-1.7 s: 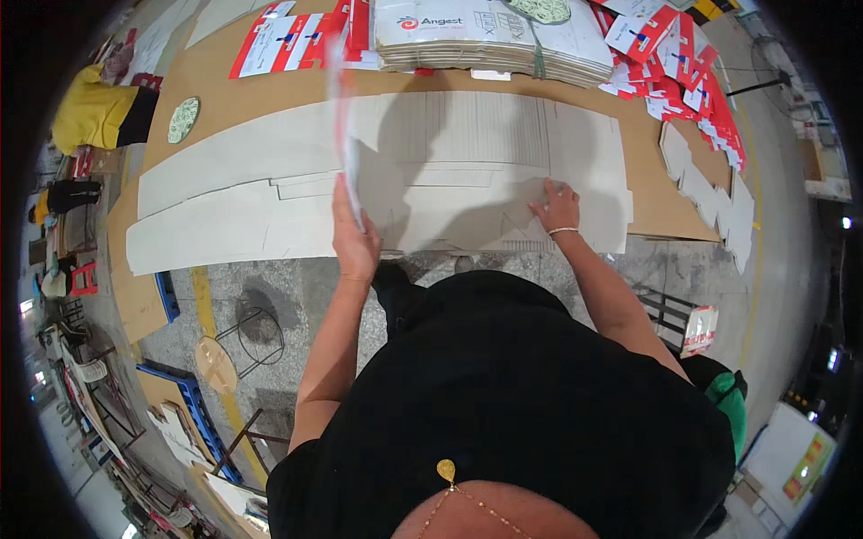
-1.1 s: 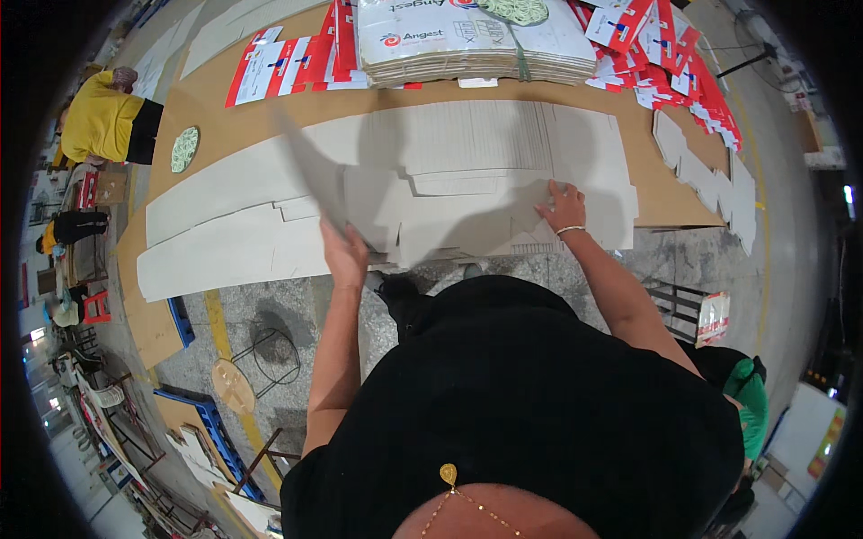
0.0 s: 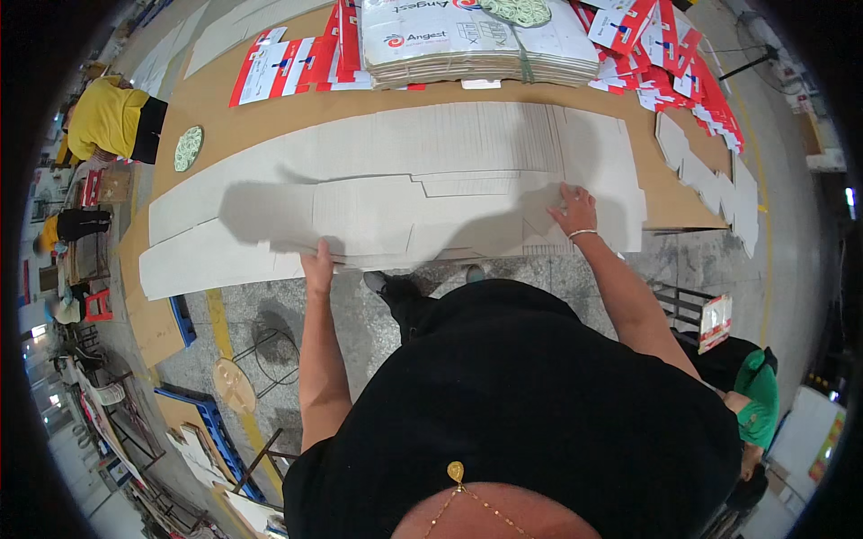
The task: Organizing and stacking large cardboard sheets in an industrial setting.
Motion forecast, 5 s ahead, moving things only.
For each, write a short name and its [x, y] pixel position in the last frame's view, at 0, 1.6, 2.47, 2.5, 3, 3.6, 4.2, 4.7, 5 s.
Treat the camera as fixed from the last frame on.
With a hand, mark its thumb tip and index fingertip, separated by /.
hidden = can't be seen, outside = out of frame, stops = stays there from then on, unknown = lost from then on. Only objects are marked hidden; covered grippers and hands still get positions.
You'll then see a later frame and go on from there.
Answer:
fanned stack of white cardboard blanks: [353, 218] [364, 216] [369, 211] [369, 209] [359, 215] [295, 230] stops
left hand: [330, 239]/[328, 230] [330, 231]/[329, 224] [316, 237]/[316, 225] [318, 238]/[316, 227] [319, 235]/[321, 229] [286, 260]/[292, 258] [292, 264]/[271, 258] [297, 263]/[269, 255] [295, 263]/[267, 251]
right hand: [554, 212]/[565, 185] [569, 215]/[577, 187] [576, 217]/[585, 188] [576, 217]/[585, 188] [575, 211]/[580, 184] [303, 192]/[302, 175] [308, 196]/[318, 189] stops

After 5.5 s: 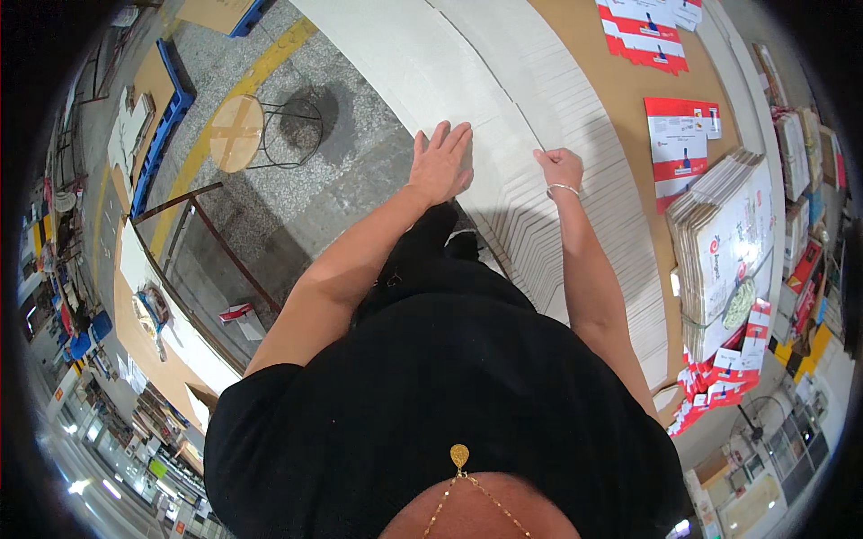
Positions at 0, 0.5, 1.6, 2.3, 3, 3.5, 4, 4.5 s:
left hand: [467, 172]/[470, 133] [468, 169]/[477, 134] [463, 163]/[476, 133] [463, 165]/[467, 127] [464, 158]/[457, 117] [462, 155]/[456, 115] [473, 175]/[485, 141] [471, 176]/[482, 141]
right hand: [536, 153]/[546, 159] [539, 159]/[550, 166] [537, 157]/[550, 156] [532, 143]/[544, 141] [527, 138]/[539, 142] [525, 133]/[537, 140] [539, 171]/[554, 170] [537, 162]/[552, 160]

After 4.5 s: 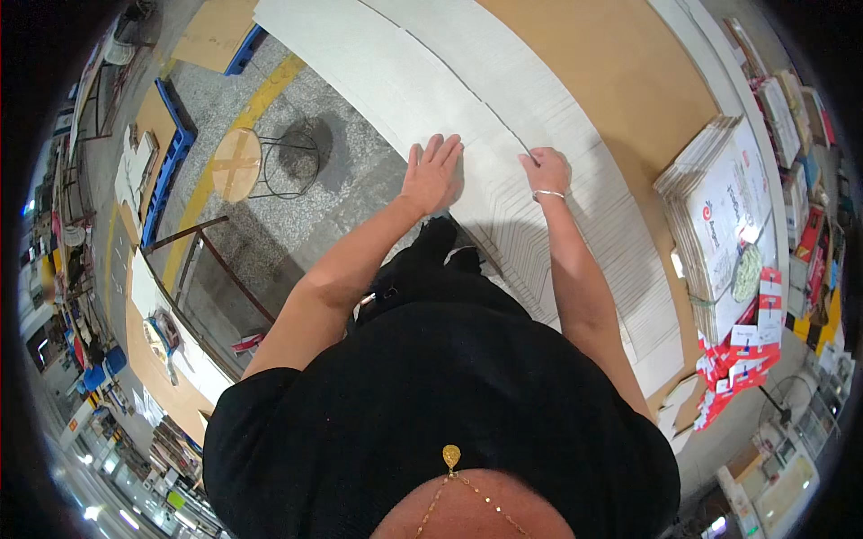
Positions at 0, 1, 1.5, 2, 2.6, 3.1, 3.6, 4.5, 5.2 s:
fanned stack of white cardboard blanks: [488, 162] [480, 174] [505, 190] [514, 202] [514, 200] [516, 202] [526, 207] [527, 216] [540, 238]
left hand: [455, 181]/[461, 145] [435, 189]/[440, 188] [473, 223]/[471, 199] [481, 241]/[500, 210] [482, 239]/[496, 206] [482, 239]/[497, 203] [489, 245]/[512, 213] [492, 245]/[514, 213] [518, 232]/[521, 226]
right hand: [520, 160]/[534, 157] [535, 158]/[536, 138] [557, 202]/[559, 189] [556, 214]/[567, 209] [555, 213]/[566, 213] [555, 209]/[565, 213] [558, 213]/[569, 215] [558, 223]/[569, 225] [575, 239]/[579, 231]

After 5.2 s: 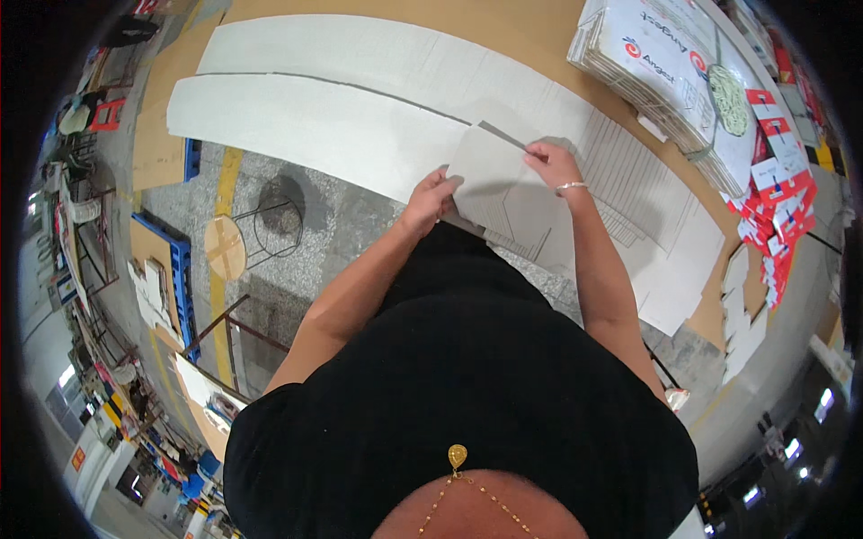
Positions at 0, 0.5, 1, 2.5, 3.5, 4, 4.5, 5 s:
fanned stack of white cardboard blanks: [488, 175] [492, 175] [492, 174] [487, 178] [539, 215] [575, 229] [525, 203] [524, 205]
left hand: [459, 180]/[462, 173] [470, 189]/[477, 190] [462, 195]/[456, 167] [458, 197]/[455, 167] [494, 236]/[505, 221] [549, 242]/[555, 221] [516, 218]/[510, 201] [505, 217]/[508, 205]
right hand: [526, 157]/[530, 149] [531, 167]/[537, 158] [525, 159]/[533, 156] [512, 150]/[526, 148] [646, 268]/[663, 257] [631, 286]/[652, 271] [634, 286]/[654, 270] [643, 282]/[662, 270]

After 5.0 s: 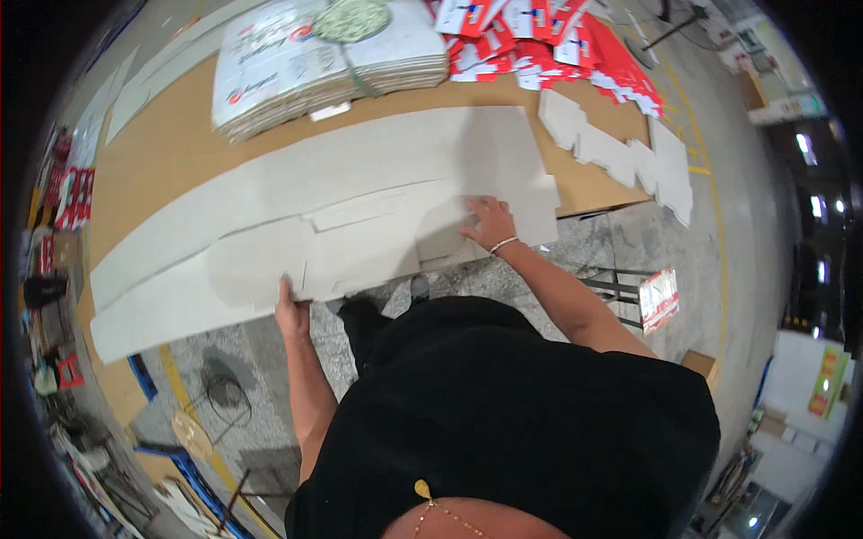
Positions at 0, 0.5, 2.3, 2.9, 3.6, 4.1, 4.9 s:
fanned stack of white cardboard blanks: [294, 259] [293, 260] [325, 238] [312, 237] [310, 248] [294, 265] [343, 235]
left hand: [280, 280]/[287, 268] [277, 284]/[285, 276] [313, 253]/[304, 244] [305, 255]/[292, 245] [299, 272]/[303, 266] [287, 287]/[291, 281] [557, 129]/[549, 141]
right hand: [472, 224]/[482, 197] [604, 151]/[587, 153] [488, 229]/[495, 197] [495, 228]/[501, 196] [492, 231]/[500, 200] [591, 195]/[586, 206] [680, 224]/[669, 224]

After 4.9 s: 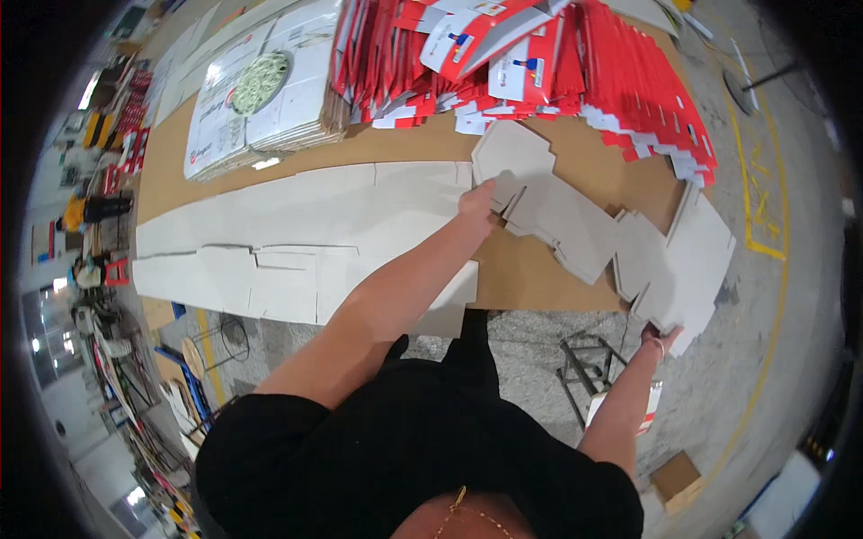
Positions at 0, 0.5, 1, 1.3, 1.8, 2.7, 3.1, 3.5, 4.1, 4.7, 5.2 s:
stack of irregular die-cut cardboard pieces: [610, 243] [624, 253] [663, 268] [362, 201] [187, 295] [171, 358] [145, 318] [115, 253] [150, 162] [166, 149] [186, 143]
left hand: [497, 181]/[495, 193] [510, 189]/[489, 201] [481, 168]/[507, 170] [263, 203]/[293, 180] [187, 295]/[201, 276] [200, 282]/[217, 269] [173, 288]/[187, 268] [135, 279]/[142, 263] [128, 199]/[134, 191] [176, 169]/[186, 172] [170, 231]/[172, 223]
right hand: [684, 328]/[674, 321] [734, 350]/[731, 343] unknown

